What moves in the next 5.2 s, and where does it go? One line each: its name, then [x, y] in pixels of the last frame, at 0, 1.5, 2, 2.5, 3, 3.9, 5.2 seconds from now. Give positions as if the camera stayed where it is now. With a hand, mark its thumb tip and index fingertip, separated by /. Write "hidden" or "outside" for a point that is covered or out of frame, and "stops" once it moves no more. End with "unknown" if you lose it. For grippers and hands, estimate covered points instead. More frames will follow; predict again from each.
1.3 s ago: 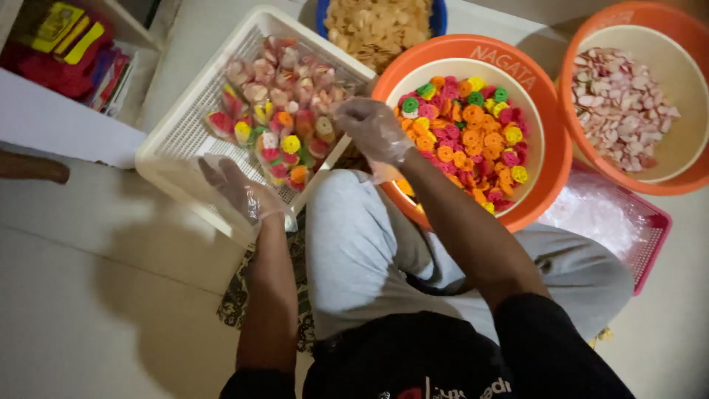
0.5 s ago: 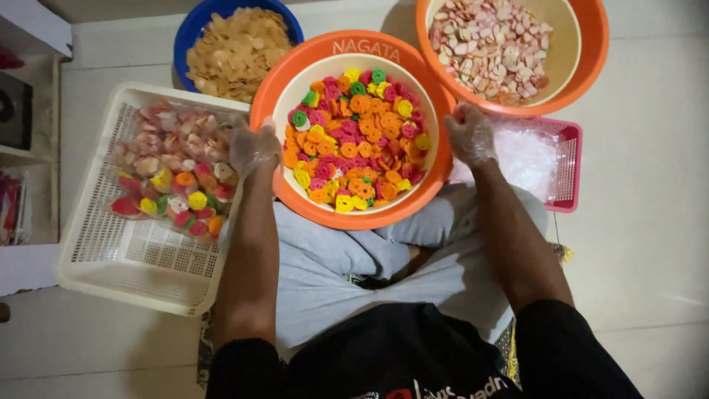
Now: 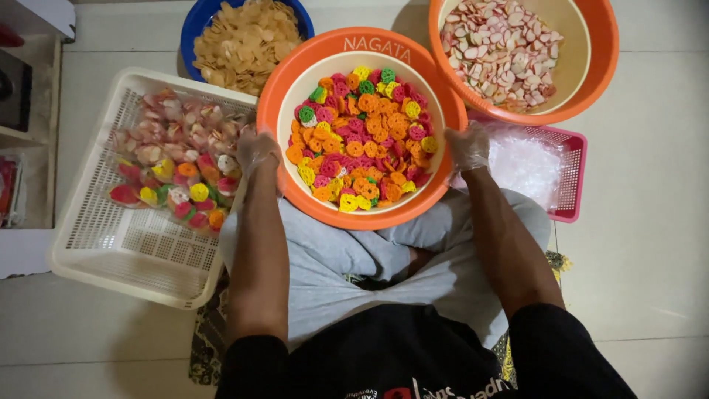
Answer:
orange basin of colorful flower crackers: [361, 129] [486, 102] [688, 200] [680, 301] [616, 306] [608, 280] [608, 280]
left hand: [263, 134]/[251, 129] [332, 94]/[332, 78] [574, 137]/[567, 95] [610, 235]/[609, 221] [597, 244]/[558, 217] [408, 129]/[401, 123] [280, 106]/[292, 105]
right hand: [433, 131]/[451, 135] [625, 130]/[629, 135] outside outside [657, 386]/[649, 398] [675, 221]/[675, 208] [302, 80]/[308, 79]

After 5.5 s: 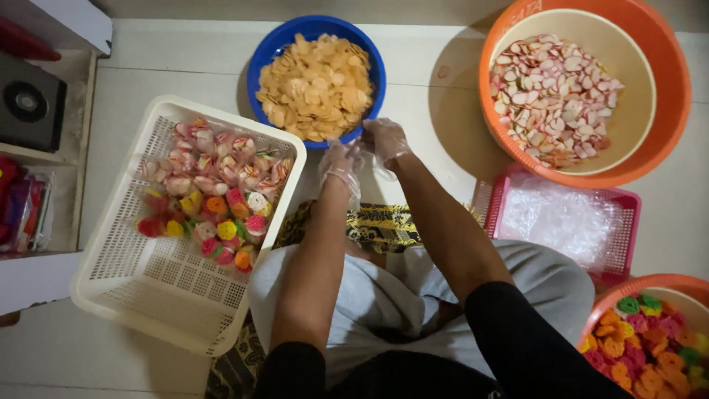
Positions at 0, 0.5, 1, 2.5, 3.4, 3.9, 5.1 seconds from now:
blue bowl of tan crackers: [317, 82] [396, 123] [411, 158] [396, 198] [391, 207] stops
white plastic basket of bagged crackers: [191, 224] [191, 224] [191, 224] [193, 221] [188, 221] [187, 218] [190, 139]
left hand: [337, 143]/[342, 142] [370, 214]/[368, 170] [361, 150]/[345, 144] [303, 171]/[284, 171] [191, 310]/[158, 321] [216, 310]/[216, 314] [161, 219]/[142, 222]
right hand: [363, 121]/[367, 121] [441, 160]/[446, 149] [478, 161]/[476, 153] [452, 192]/[458, 179] [295, 157]/[299, 137] [266, 186]/[283, 184] [294, 172]/[299, 143]

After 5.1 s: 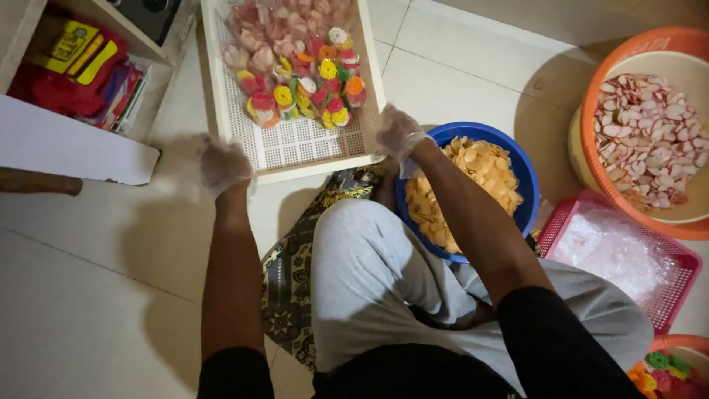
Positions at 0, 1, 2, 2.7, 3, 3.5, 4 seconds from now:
white plastic basket of bagged crackers: [292, 72] [329, 44] [260, 120] [241, 181] [236, 209] [236, 231] [236, 231]
left hand: [237, 141]/[218, 138] [308, 132]/[296, 145] [214, 217]/[201, 218] [237, 293]/[235, 296] [240, 325]/[245, 331] [242, 335]/[201, 354] [397, 273]/[356, 240]
right hand: [376, 135]/[387, 109] [389, 130]/[419, 107] [370, 93]/[368, 96] [352, 137]/[349, 127] [350, 158]/[341, 138] [356, 163]/[355, 142] [577, 241]/[576, 224]

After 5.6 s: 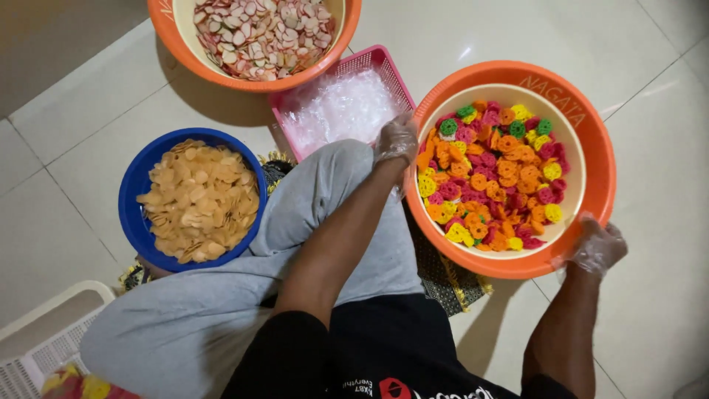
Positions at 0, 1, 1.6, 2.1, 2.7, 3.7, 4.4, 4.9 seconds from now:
orange basin of colorful flower crackers: [510, 168] [63, 86] [44, 99] [42, 107] [19, 128] outside [48, 117] [43, 119]
white plastic basket of bagged crackers: [50, 364] [50, 364] [50, 364] [50, 364] [50, 364] [49, 362] [71, 335] [80, 327]
left hand: [407, 118]/[409, 113] outside outside outside outside outside outside outside
right hand: [582, 208]/[591, 219] [198, 9]/[205, 8] [176, 27]/[180, 35] [172, 42]/[182, 52] [120, 54]/[129, 54] [48, 242]/[52, 219] [116, 175]/[146, 175] [100, 173]/[122, 177]

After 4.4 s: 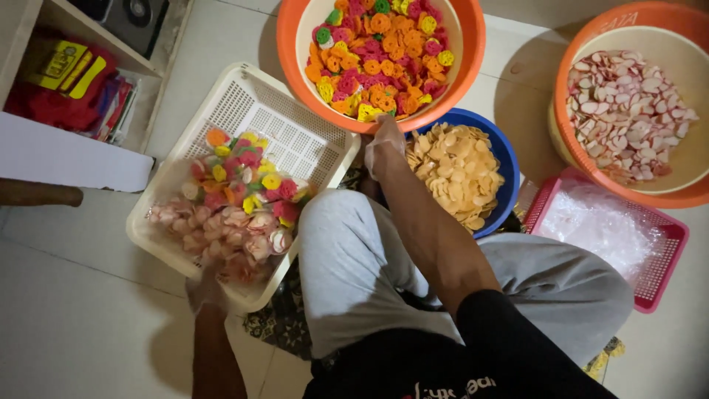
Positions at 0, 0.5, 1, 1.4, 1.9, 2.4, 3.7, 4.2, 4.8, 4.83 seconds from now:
small clear plastic bag: hidden hidden hidden hidden hidden [590, 224] [492, 162] [487, 160] [482, 161] [477, 158]
left hand: [221, 249]/[196, 264] [189, 263]/[160, 283] [158, 262]/[179, 210] [468, 175]/[465, 151] [564, 231]/[568, 220] [529, 230]/[529, 220] [461, 149]/[452, 147] [458, 140]/[464, 147] [446, 144]/[449, 148] [445, 144]/[447, 149]
right hand: [382, 118]/[387, 129] [388, 114]/[386, 124] [492, 151]/[482, 149] [630, 192]/[624, 188] [631, 245]/[654, 234] [606, 224]/[605, 224] [549, 160]/[549, 148] [516, 173]/[527, 141] [537, 138]/[527, 140] [540, 133]/[529, 140]

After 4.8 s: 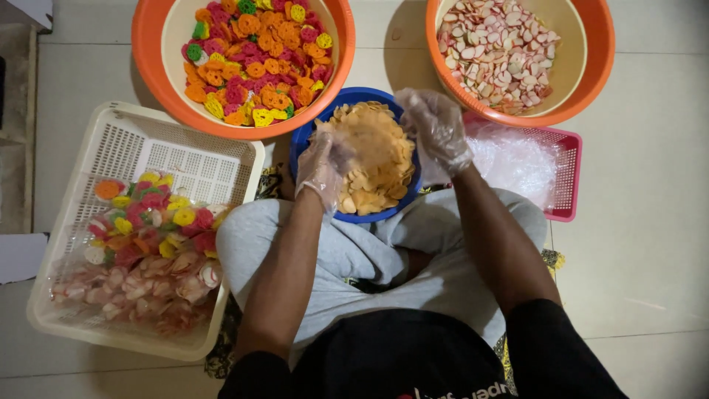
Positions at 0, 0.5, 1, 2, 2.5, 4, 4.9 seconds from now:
orange basin of pink-white crackers: [521, 42] [522, 42] [504, 40] [478, 38] stops
small clear plastic bag: [367, 136] [335, 116] [331, 96] [358, 119] [356, 128] [359, 140] [367, 130]
left hand: [331, 132]/[336, 136] [298, 120]/[310, 123] [300, 108]/[312, 108] [314, 115]/[329, 119] [335, 127]/[335, 127] [340, 122]/[339, 123] [340, 125]/[337, 115]
right hand: [407, 97]/[402, 106] [440, 79]/[446, 77] [427, 81]/[428, 81] [386, 93]/[388, 81] [371, 125]/[380, 128] [368, 116]/[384, 86] [353, 158]/[362, 163]

